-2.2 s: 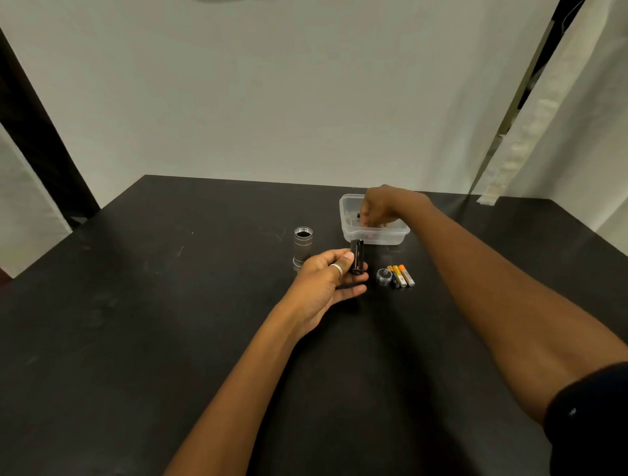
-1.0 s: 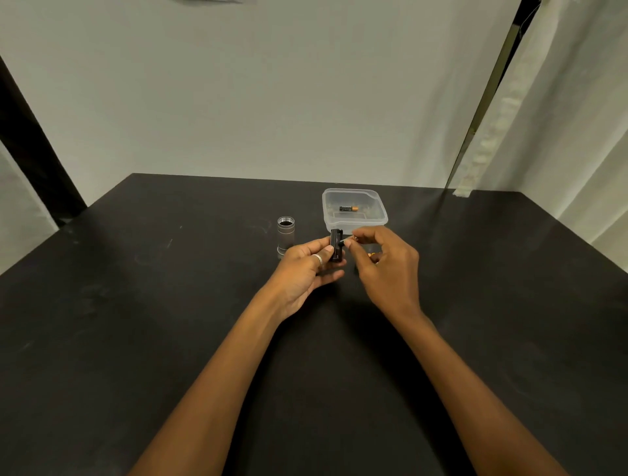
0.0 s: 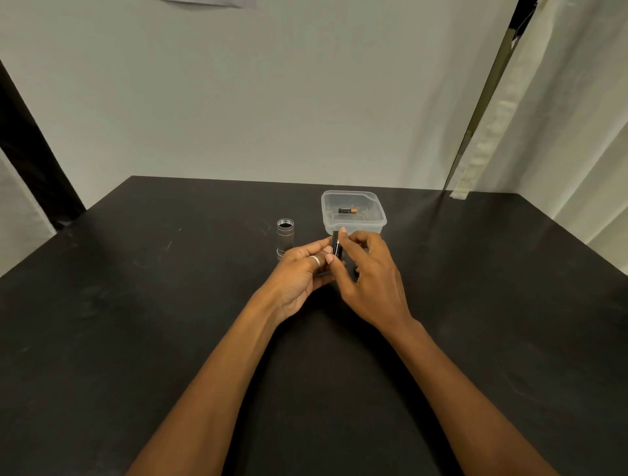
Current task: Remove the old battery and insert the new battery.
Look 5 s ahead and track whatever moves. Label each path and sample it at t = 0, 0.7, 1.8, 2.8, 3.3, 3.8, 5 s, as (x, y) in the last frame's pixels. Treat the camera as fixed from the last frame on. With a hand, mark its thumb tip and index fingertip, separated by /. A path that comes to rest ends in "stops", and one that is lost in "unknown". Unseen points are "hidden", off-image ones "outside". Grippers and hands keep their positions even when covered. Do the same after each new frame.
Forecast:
black cylindrical battery holder: (336, 246) (336, 245) (335, 248) (336, 249) (333, 247) (327, 247) (353, 234)
black and copper battery: (347, 210) (347, 210) (347, 210) (342, 208) (345, 219) (331, 252) hidden
left hand: (330, 258)/(336, 241) (331, 243)/(341, 244) (328, 249)/(342, 247) (328, 251)/(341, 246) (329, 248)/(341, 244) (324, 248)/(342, 244) (347, 250)/(345, 240)
right hand: (334, 259)/(340, 231) (330, 262)/(342, 226) (358, 214)/(356, 202) (348, 206)/(349, 200) (348, 221)/(347, 208) (331, 263)/(329, 253) (350, 241)/(356, 224)

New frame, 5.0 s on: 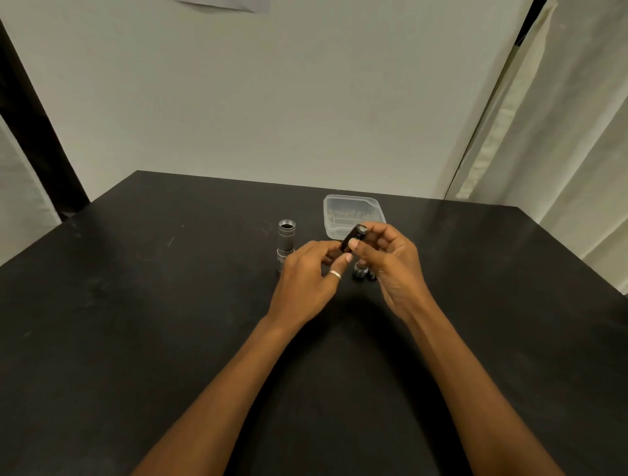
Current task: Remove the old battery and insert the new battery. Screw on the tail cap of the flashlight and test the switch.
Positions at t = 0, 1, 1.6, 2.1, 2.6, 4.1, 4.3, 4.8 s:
silver flashlight body: (286, 242) (314, 246) (318, 250) (314, 248) (316, 250) (322, 256) stops
silver flashlight tail cap: (360, 270) (360, 270) (360, 270) (361, 269) (363, 246) (348, 255) stops
left hand: (347, 254)/(345, 243) (312, 257)/(311, 238) (315, 261)/(317, 239) (313, 259)/(312, 239) (314, 260)/(313, 241) (313, 265)/(320, 246) stops
right hand: (350, 245)/(356, 229) (365, 237)/(359, 230) (342, 245)/(348, 233) (358, 270)/(367, 252) (360, 254)/(360, 240) (349, 262)/(346, 244) (349, 262)/(347, 245) (349, 256)/(344, 251)

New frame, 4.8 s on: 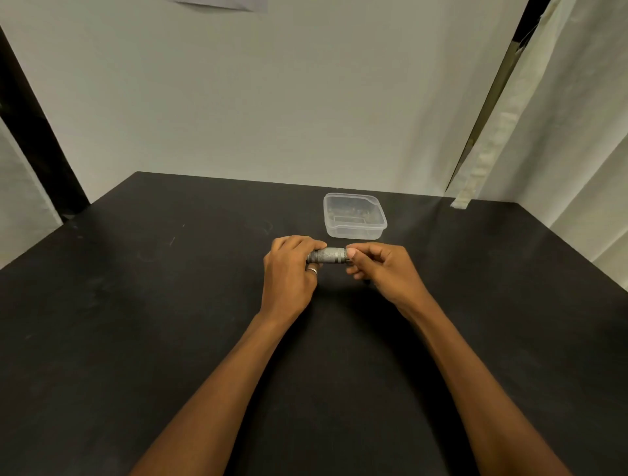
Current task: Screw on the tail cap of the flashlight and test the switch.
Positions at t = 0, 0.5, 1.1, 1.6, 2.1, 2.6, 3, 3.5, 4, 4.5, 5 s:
right hand: (350, 253)/(344, 248) (350, 248)/(347, 260) (357, 239)/(356, 278) (352, 246)/(348, 262) (353, 243)/(352, 264) (356, 241)/(352, 260) (353, 243)/(352, 261) (349, 250)/(350, 252) (348, 248)/(348, 261) (354, 242)/(353, 268) (351, 246)/(349, 259)

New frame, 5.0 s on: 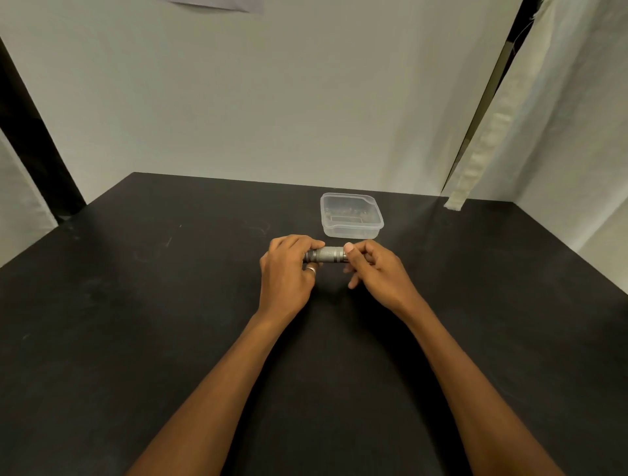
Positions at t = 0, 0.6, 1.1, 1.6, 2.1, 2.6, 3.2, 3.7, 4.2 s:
silver flashlight body: (324, 254) (329, 258) (323, 252) (310, 245) (303, 251) (303, 252) (303, 249) (302, 252) (332, 239)
silver flashlight tail cap: (347, 254) (350, 262) (353, 252) (327, 264) (301, 280) (303, 278) (305, 279) (310, 276) hidden
left hand: (313, 264)/(322, 246) (315, 267)/(326, 250) (312, 265)/(313, 228) (303, 231)/(311, 234) (305, 239)/(306, 233) (305, 239)/(306, 233) (305, 238)/(306, 229) (302, 241)/(299, 232) (261, 212)/(294, 231)
right hand: (347, 245)/(346, 259) (351, 241)/(353, 278) (338, 252)/(333, 245) (314, 271)/(320, 237) (307, 280)/(302, 252) (308, 282)/(304, 257) (306, 285)/(301, 254) (307, 280)/(303, 249) (357, 240)/(352, 237)

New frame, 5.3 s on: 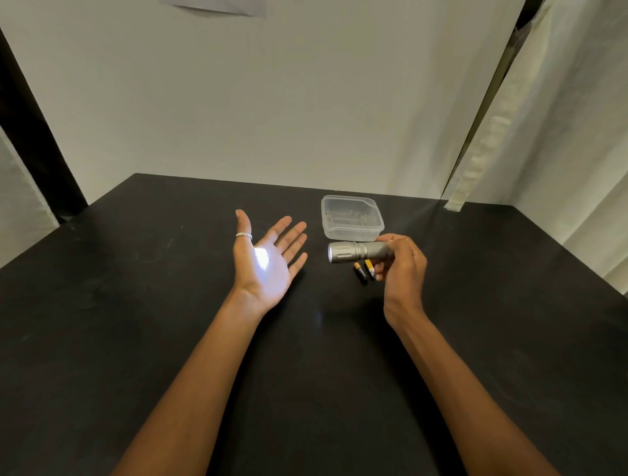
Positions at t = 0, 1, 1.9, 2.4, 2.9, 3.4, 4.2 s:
silver flashlight body: (359, 251) (331, 244) (336, 247) (343, 247) (347, 250) (350, 248) (351, 243)
silver flashlight tail cap: hidden (363, 245) (369, 245) (373, 244) (377, 246) (381, 240) (381, 238)
left hand: (248, 210)/(296, 218) (315, 240)/(317, 238) (323, 250)/(318, 241) (334, 257)/(324, 240) (341, 253)/(331, 240) (248, 211)/(295, 216) (326, 242)/(327, 241)
right hand: (390, 248)/(375, 243) (351, 243)/(353, 234) (363, 245)/(364, 242) (366, 239)/(370, 240) (364, 240)/(377, 244) (369, 236)/(378, 240) (366, 238)/(376, 230)

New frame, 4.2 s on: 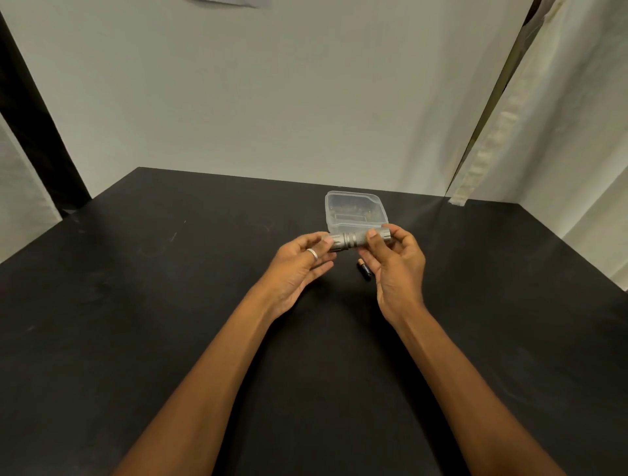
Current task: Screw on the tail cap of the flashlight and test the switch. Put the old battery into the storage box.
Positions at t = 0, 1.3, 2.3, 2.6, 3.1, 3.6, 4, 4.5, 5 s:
silver flashlight body: (355, 238) (277, 190) (258, 195) stops
silver flashlight tail cap: (386, 234) (279, 173) (257, 172) stops
black and copper battery: (364, 269) (364, 269) (364, 269) (364, 269) (364, 224) (354, 221) (345, 219) stops
clear plastic storage box: (356, 213) (356, 213) (356, 213) (356, 213) (348, 213) (346, 223) stops
left hand: (330, 238)/(332, 236) (270, 214)/(275, 207) (305, 232)/(300, 219) (340, 238)/(330, 211) (341, 232)/(333, 222) (332, 240)/(326, 233) (335, 239)/(330, 231) stops
right hand: (370, 234)/(380, 227) (269, 200)/(274, 202) (318, 229)/(314, 227) (376, 275)/(355, 251) (359, 232)/(362, 217) (343, 219)/(348, 214) (373, 211)/(368, 215) (381, 276)/(360, 259) (345, 209)/(359, 212)

